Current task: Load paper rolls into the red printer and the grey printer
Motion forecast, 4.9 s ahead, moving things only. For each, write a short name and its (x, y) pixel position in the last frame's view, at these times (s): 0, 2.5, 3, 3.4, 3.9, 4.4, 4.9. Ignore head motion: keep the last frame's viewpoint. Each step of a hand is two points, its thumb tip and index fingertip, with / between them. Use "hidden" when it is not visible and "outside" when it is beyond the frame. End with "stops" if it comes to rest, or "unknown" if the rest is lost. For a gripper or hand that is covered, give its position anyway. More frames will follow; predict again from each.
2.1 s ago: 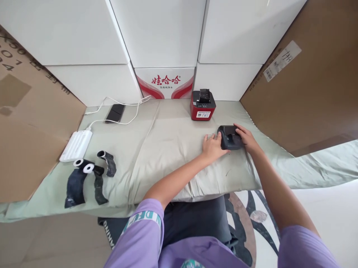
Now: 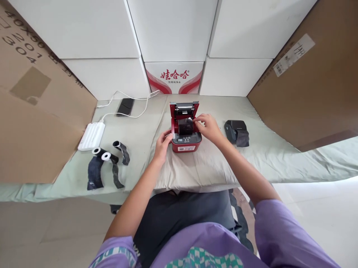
wide black paper roll: (100, 153) (149, 129) (186, 120) (183, 128) (185, 127) hidden hidden
left hand: (172, 134)/(172, 131) (169, 131)/(172, 130) (166, 133)/(173, 131) (167, 132)/(173, 131) (166, 133)/(172, 131) (167, 133)/(172, 131) (182, 144)/(179, 131)
right hand: (196, 122)/(191, 124) (143, 135)/(143, 122) (186, 123)/(182, 114) (185, 128)/(179, 127) (184, 106)/(182, 105) (193, 127)/(190, 114) (190, 149)/(195, 128)

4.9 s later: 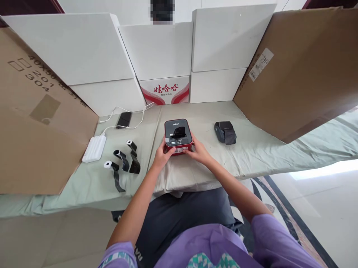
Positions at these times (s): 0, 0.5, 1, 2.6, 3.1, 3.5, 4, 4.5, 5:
red printer: (178, 136) (206, 103) (212, 108) stops
grey printer: (225, 132) (225, 132) (225, 132) (172, 147) (170, 145) stops
white paper roll with black tail: hidden hidden hidden hidden hidden (171, 141) (171, 140) (168, 119) (142, 127)
left hand: (175, 147)/(172, 137) (208, 113)/(197, 101) (214, 125)/(206, 116) (169, 159)/(166, 141) (169, 157)/(165, 140) (168, 158)/(165, 141) (169, 157)/(165, 141) (172, 157)/(166, 141) (171, 157)/(166, 144)
right hand: (183, 151)/(186, 132) (210, 115)/(211, 102) (226, 117)/(225, 115) (180, 134)/(180, 131) (176, 134)/(176, 128) unknown

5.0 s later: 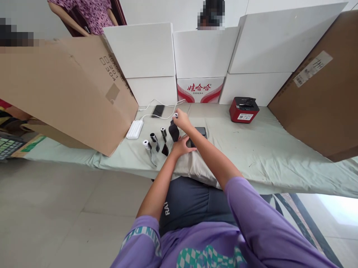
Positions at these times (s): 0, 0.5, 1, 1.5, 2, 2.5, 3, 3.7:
black paper roll with white end: (163, 132) (163, 132) (210, 116) (215, 124) (205, 124) (199, 129) (197, 131) hidden
white paper roll with black tail: (175, 117) (164, 127) (173, 127) stops
left hand: (195, 149)/(192, 137) (193, 148)/(193, 138) (194, 143)/(194, 132) (194, 125)/(196, 127) (190, 117)/(194, 120) (191, 118)/(194, 122) (191, 118)/(195, 122) (196, 131)/(200, 126)
right hand: (174, 117)/(174, 113) (162, 130)/(163, 126) (208, 120)/(211, 117) (215, 127)/(217, 124) (205, 126)/(203, 123) (202, 131)/(196, 127) (200, 133)/(197, 131) (203, 133)/(202, 128)

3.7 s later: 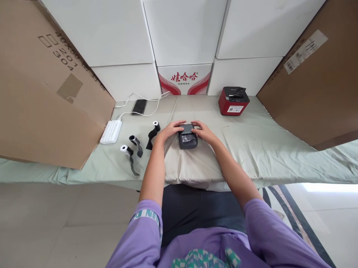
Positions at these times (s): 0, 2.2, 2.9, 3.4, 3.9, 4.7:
red printer: (233, 101) (233, 101) (225, 102) (188, 126) stops
grey printer: (187, 136) (246, 134) stops
left hand: (184, 129)/(188, 122) (236, 128)/(234, 125) (218, 105)/(219, 103) (180, 132)/(181, 125) (176, 129)/(176, 122) (185, 122)/(190, 122)
right hand: (191, 131)/(190, 124) (256, 122)/(247, 124) (234, 111)/(232, 97) (195, 138)/(196, 122) (203, 117)/(195, 115) (205, 119)/(197, 117)

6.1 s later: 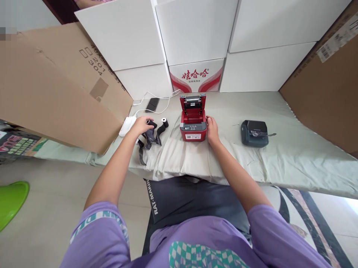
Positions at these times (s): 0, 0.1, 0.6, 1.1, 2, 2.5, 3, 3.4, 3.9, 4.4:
thin black paper roll with hollow core: (145, 135) (145, 135) (145, 135) (143, 116) (193, 119) hidden hidden hidden hidden hidden
left hand: (154, 127)/(154, 122) (153, 129)/(156, 123) (144, 129)/(147, 123) (148, 119)/(146, 107) (196, 121)/(196, 123) (192, 106)/(195, 101) (191, 109)/(193, 102) (188, 122)/(193, 120) (189, 120)/(192, 122) (190, 119)/(195, 117)

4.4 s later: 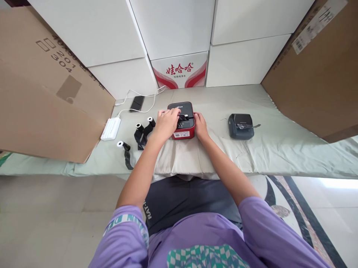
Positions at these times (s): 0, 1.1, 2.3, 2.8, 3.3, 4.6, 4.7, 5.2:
red printer: (182, 121) (181, 120) (195, 112) (238, 88) (240, 92) (231, 92) stops
grey printer: (241, 126) (241, 126) (241, 126) (241, 126) (241, 126) (182, 128) stops
left hand: (177, 116)/(182, 114) (170, 116)/(169, 110) (184, 111)/(189, 104) unknown
right hand: (195, 112)/(192, 114) (191, 112)/(191, 107) (196, 126)/(201, 111) (237, 98)/(241, 91) (247, 99)/(249, 94) (188, 118)/(188, 116) stops

